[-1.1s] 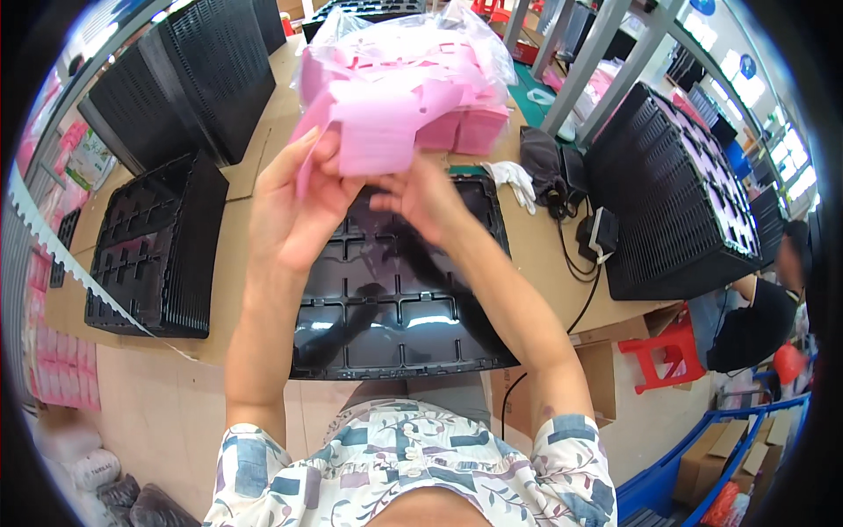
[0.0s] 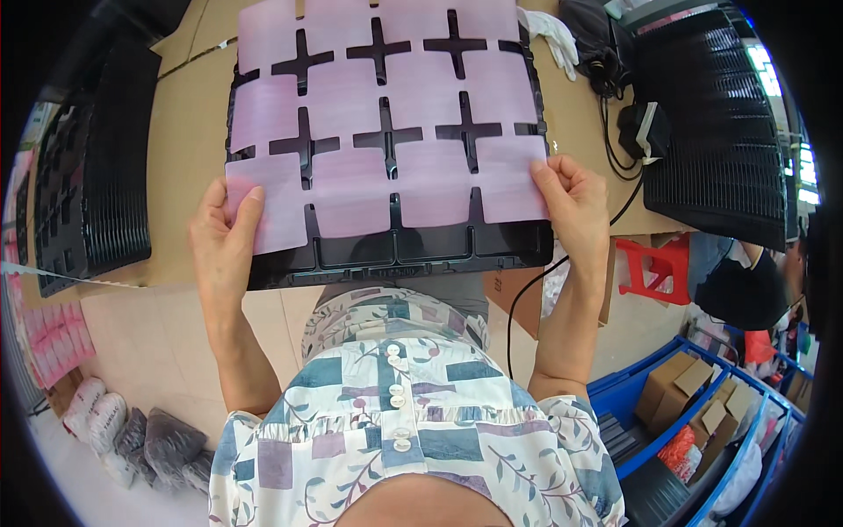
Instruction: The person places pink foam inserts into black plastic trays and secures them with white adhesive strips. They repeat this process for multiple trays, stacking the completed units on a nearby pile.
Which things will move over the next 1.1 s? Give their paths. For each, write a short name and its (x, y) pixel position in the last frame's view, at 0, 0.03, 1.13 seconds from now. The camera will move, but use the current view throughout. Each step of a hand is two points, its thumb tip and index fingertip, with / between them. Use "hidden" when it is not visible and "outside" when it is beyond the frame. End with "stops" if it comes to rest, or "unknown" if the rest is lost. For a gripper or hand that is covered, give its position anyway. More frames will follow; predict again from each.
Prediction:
pink foam insert sheet with cross-shaped cutouts: (386, 116) (386, 119) (388, 142)
left hand: (260, 193)/(255, 182) (259, 193)/(253, 182) (256, 232)/(233, 200)
right hand: (535, 167)/(533, 176) (533, 170)/(534, 179) (527, 198)/(540, 209)

